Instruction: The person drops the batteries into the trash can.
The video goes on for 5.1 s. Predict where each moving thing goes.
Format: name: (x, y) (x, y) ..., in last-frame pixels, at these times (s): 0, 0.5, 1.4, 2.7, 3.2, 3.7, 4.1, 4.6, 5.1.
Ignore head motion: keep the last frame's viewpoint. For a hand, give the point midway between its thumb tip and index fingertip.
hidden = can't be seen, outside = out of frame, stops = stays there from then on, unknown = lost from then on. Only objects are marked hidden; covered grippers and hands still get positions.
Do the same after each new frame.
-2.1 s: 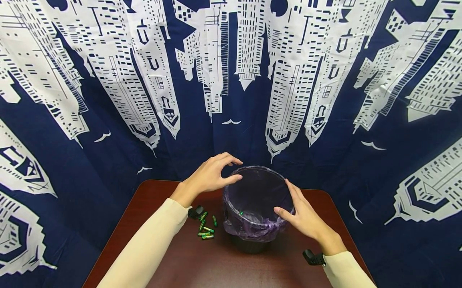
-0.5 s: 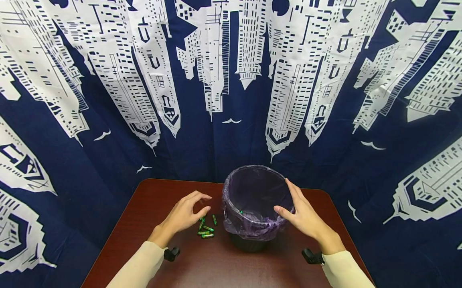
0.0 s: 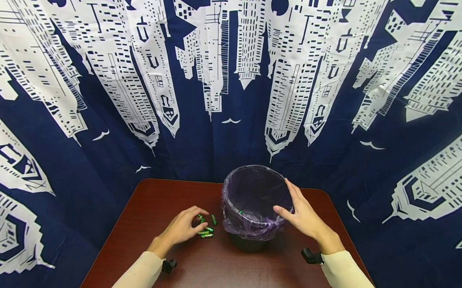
green and gold battery: (207, 236) (207, 236) (208, 239) (208, 240) (209, 238) (210, 226) (208, 212) (207, 190) (219, 170)
left hand: (213, 220) (211, 233) (212, 239) (211, 241) (211, 238) (212, 229) (210, 215) (209, 192) (220, 173)

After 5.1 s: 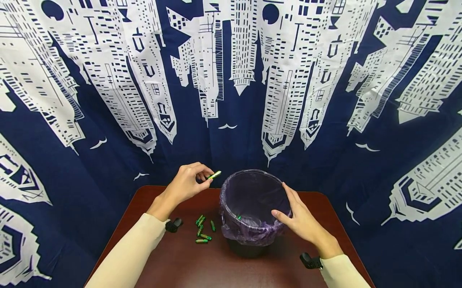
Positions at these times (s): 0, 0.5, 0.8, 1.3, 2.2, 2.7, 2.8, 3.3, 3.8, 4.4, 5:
green and gold battery: (214, 175) (236, 166) (245, 163) hidden hidden hidden hidden hidden hidden hidden hidden
left hand: (217, 178) (238, 169) (246, 166) (251, 169) (234, 179) (224, 190) (221, 193) (213, 208) (209, 224) (205, 240) (205, 244)

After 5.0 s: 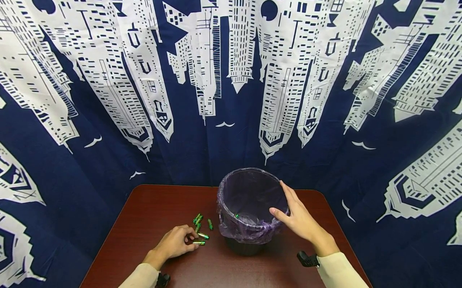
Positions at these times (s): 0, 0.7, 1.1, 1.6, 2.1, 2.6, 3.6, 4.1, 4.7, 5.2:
green and gold battery: (199, 242) (199, 246) (199, 246) (199, 246) (198, 240) (198, 221) (204, 181) (220, 169) (239, 166) (246, 172)
left hand: (203, 243) (202, 249) (202, 249) (201, 249) (200, 242) (200, 223) (207, 183) (223, 172) (241, 167) (250, 168)

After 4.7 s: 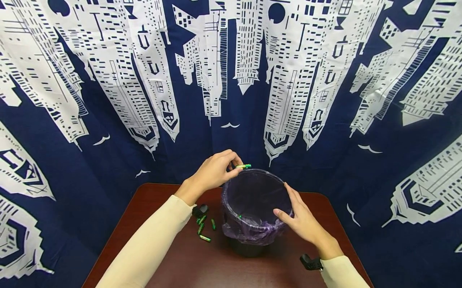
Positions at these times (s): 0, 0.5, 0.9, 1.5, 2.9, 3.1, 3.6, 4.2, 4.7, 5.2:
green and gold battery: (244, 166) (252, 172) hidden hidden hidden hidden hidden hidden hidden hidden
left hand: (246, 168) (254, 169) (253, 168) (241, 174) (215, 214) (213, 223) (212, 234) (212, 241) stops

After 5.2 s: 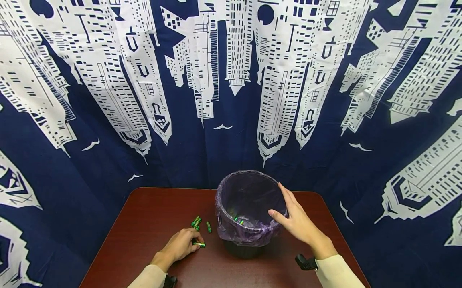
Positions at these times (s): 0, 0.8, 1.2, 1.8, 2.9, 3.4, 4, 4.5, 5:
green and gold battery: (199, 244) (199, 239) (199, 235) (199, 219) (208, 184) (224, 174) (244, 169) hidden hidden
left hand: (206, 246) (206, 241) (206, 235) (206, 220) (215, 185) (231, 175) (250, 170) (253, 172) (240, 177)

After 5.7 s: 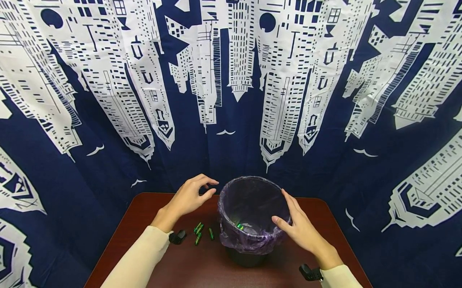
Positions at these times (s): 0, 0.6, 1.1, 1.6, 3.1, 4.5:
green and gold battery: (198, 238) (198, 238) (198, 238) (198, 238) (203, 240) (201, 228)
left hand: (222, 188) (206, 202) (199, 219) (201, 233) (209, 241) (208, 229)

